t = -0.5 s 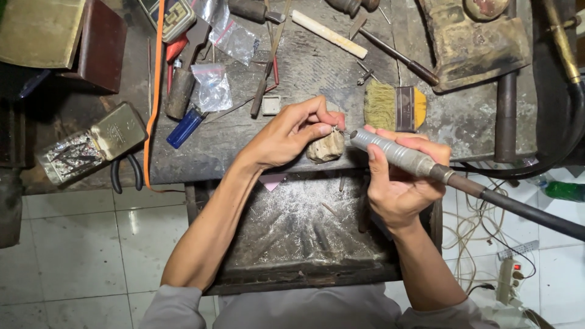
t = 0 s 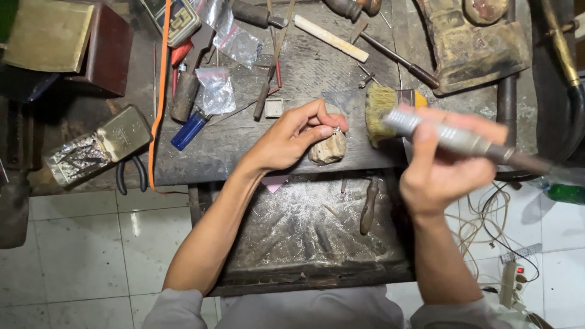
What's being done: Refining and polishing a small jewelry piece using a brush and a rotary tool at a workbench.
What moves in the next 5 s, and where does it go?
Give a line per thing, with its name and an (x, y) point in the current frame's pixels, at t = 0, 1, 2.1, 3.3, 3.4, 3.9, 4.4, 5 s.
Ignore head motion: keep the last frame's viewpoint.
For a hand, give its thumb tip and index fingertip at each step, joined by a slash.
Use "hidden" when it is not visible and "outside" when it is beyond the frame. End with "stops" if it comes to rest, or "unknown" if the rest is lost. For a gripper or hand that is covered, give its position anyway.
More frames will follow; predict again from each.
grey rotary tool handpiece with flexible shaft: (441, 135) (413, 158) (400, 161) (407, 154) (407, 153) (400, 159) (402, 158) (403, 154)
right hand: (428, 120)/(452, 119) (399, 149)/(423, 146) (367, 148)/(399, 147) (373, 140)/(399, 143) (373, 139)/(400, 142) (366, 147)/(396, 146) (368, 147)/(397, 144) (369, 143)/(397, 143)

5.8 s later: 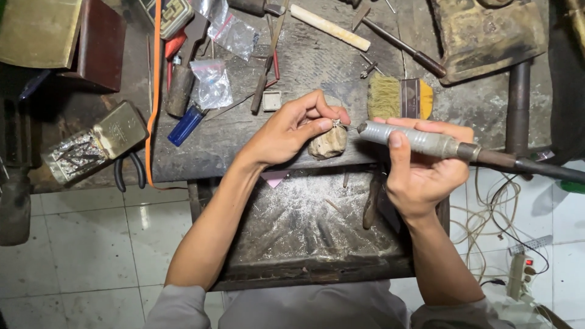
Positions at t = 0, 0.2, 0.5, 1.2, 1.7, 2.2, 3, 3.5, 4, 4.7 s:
grey rotary tool handpiece with flexible shaft: (417, 141) (416, 139) (416, 138) (439, 99) (446, 59) (424, 147) (407, 145) (405, 148) (404, 149) (414, 165)
small silver jewelry piece: (336, 123) (335, 123) (336, 123) (336, 123) (335, 123) (336, 124) (336, 123) (336, 123) (336, 123) (345, 132)
left hand: (332, 123)/(331, 125) (331, 123)/(330, 125) (331, 124)/(330, 124) (332, 124)/(329, 124) (331, 123)/(327, 125) (331, 125)/(335, 118) (334, 124)/(338, 119) (334, 124)/(338, 119) (334, 125)/(337, 120) (343, 133)/(345, 128)
right hand: (396, 131)/(421, 130) (398, 131)/(424, 127) (395, 129)/(419, 127) (423, 84)/(444, 83) (431, 40)/(454, 40) (392, 126)/(415, 131) (374, 129)/(401, 131) (372, 132)/(402, 133) (373, 135)/(403, 134) (382, 146)/(412, 153)

